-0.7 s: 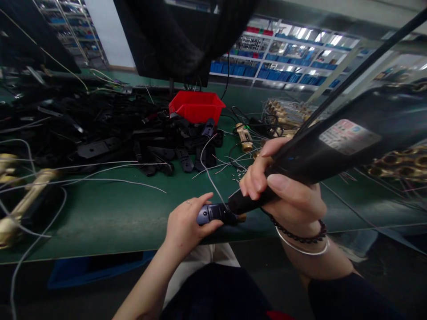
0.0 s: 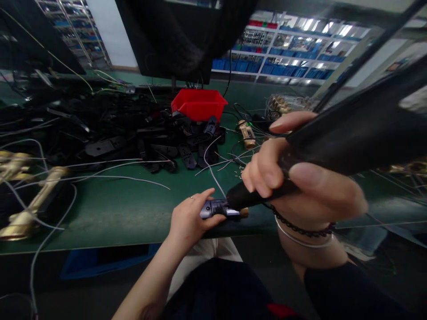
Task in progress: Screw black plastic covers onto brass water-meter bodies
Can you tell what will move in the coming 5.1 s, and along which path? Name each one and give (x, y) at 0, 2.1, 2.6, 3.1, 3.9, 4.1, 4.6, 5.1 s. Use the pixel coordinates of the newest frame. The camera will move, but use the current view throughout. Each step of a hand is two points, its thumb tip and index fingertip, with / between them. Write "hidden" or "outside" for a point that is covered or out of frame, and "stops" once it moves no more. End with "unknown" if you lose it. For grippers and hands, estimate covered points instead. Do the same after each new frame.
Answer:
black electric screwdriver: (347, 138) (334, 195) (342, 179) stops
brass meter body with black cover: (222, 211) hidden hidden hidden hidden outside stops
brass meter body with wires: (247, 134) (247, 134) (247, 134) (244, 128) (269, 163) (234, 207) (219, 209) (227, 208)
right hand: (276, 173)/(270, 136) (360, 178)/(355, 179) (314, 143)/(315, 135) (241, 131)/(244, 131) (282, 172)/(276, 166) (255, 203)/(244, 201) (249, 192)/(244, 195) (266, 137)/(255, 136)

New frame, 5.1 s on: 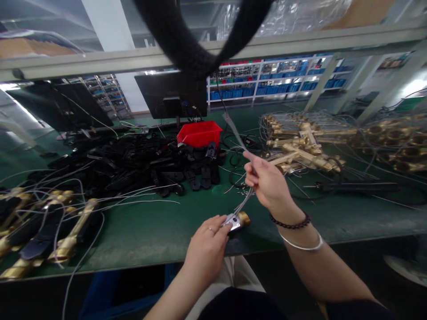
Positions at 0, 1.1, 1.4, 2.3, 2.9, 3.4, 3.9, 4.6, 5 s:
brass meter body with wires: (230, 224) (221, 230) stops
black plastic cover: hidden (212, 181) (216, 175) (192, 188) (193, 187) (199, 188) (199, 189) (198, 186) (218, 194)
left hand: (224, 237)/(234, 226) (206, 171)/(203, 172) (209, 178)/(201, 172) (182, 173)/(197, 173) (186, 168)/(198, 177) (195, 171)/(205, 180) (193, 171)/(206, 179) (202, 175)/(205, 180) (225, 196)/(224, 180)
right hand: (249, 157)/(243, 157) (229, 182)/(225, 191) (226, 187)/(220, 192) (252, 175)/(247, 176) (248, 176)/(244, 176) (232, 186)/(227, 183) (229, 187)/(226, 185) (230, 186)/(226, 185) (224, 190)/(225, 200)

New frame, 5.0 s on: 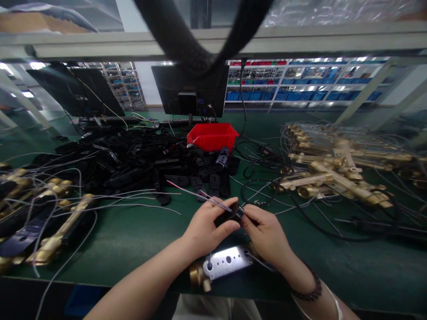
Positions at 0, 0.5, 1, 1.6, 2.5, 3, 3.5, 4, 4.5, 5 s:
brass meter body with wires: (227, 263) (227, 263) (227, 263) (208, 270) (229, 270) (227, 267) (228, 258) (230, 267) stops
black plastic cover: (228, 215) (237, 212) (251, 214) (251, 229) (232, 242) (228, 247) (226, 238) (228, 250) (229, 256) (228, 262)
left hand: (238, 220)/(237, 198) (243, 225)/(236, 207) (242, 206)/(241, 207) (241, 240)/(249, 238) (208, 255)/(214, 253) (209, 254)/(203, 229) (206, 245)/(213, 233) (205, 254)/(215, 243) (208, 268)/(219, 249) (208, 257)/(214, 244)
right hand: (237, 213)/(236, 223) (267, 195)/(266, 198) (254, 232)/(245, 210) (273, 255)/(257, 228) (244, 259)/(242, 238) (240, 246)/(233, 238) (240, 244)/(241, 228) (243, 251)/(249, 238) (244, 269)/(243, 257) (247, 274)/(245, 271)

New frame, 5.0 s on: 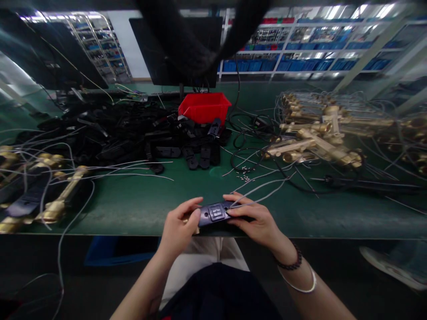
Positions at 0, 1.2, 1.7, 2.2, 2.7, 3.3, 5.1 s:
brass meter body with wires: (215, 218) (225, 216) (224, 216) (222, 215) (223, 215) (208, 214) (221, 215)
black plastic cover: (215, 212) (224, 212) (222, 211) (221, 211) (223, 211) (206, 210) (219, 210)
left hand: (198, 210)/(204, 201) (217, 216)/(220, 201) (218, 217)/(221, 202) (219, 217)/(222, 202) (221, 218)/(218, 204) (217, 214)/(213, 209) (217, 214)/(215, 203)
right hand: (230, 220)/(227, 217) (245, 181)/(245, 183) (235, 189)/(235, 193) (232, 203)/(231, 204) (238, 174)/(237, 176) (205, 213)/(206, 213) unknown

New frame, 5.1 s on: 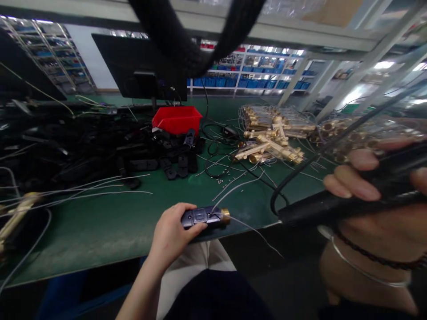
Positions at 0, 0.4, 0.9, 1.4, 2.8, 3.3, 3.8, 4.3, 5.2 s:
black electric screwdriver: hidden (286, 165) (260, 155) (245, 151) hidden hidden hidden (304, 172) (304, 172)
brass meter body with wires: (202, 220) (205, 219) (206, 221) (205, 222) (202, 232) outside hidden hidden outside
black plastic cover: (200, 216) (203, 215) (203, 217) (202, 218) (198, 227) outside hidden hidden outside
brass meter body with wires: (251, 152) (251, 152) (251, 152) (251, 152) (251, 152) (251, 152) (251, 152) (246, 151) (212, 199)
left hand: (199, 221)/(196, 210) (201, 222)/(197, 211) (203, 224)/(198, 212) (202, 224)/(197, 212) (194, 240)/(184, 218) outside unknown

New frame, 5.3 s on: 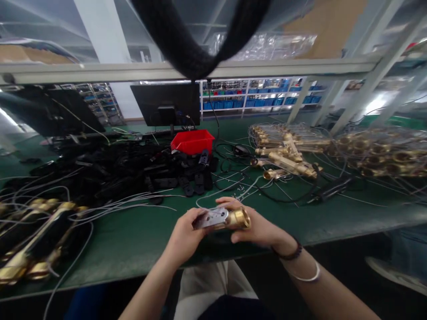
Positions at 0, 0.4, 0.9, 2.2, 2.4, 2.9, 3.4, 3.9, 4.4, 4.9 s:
brass meter body with wires: (219, 219) (210, 226) stops
black plastic cover: hidden hidden (185, 187) (189, 186) (190, 185) (190, 185) (191, 184) (203, 190) (210, 194) (211, 191)
left hand: (208, 227)/(212, 216) (199, 231)/(209, 222) (183, 194)/(191, 192) (183, 177)/(194, 182) (184, 178)/(195, 181) (185, 176)/(194, 180) (186, 175)/(195, 182) (201, 183)/(205, 181) (213, 199)/(214, 184) (213, 196)/(214, 183)
right hand: (236, 244)/(220, 212) (200, 218)/(201, 215) (255, 152)/(244, 158) (232, 181)/(228, 182) (232, 182)/(229, 182) (229, 186)/(224, 184) (226, 187)/(222, 187) (222, 188)/(218, 188) (220, 188)/(219, 197) (226, 179)/(225, 175)

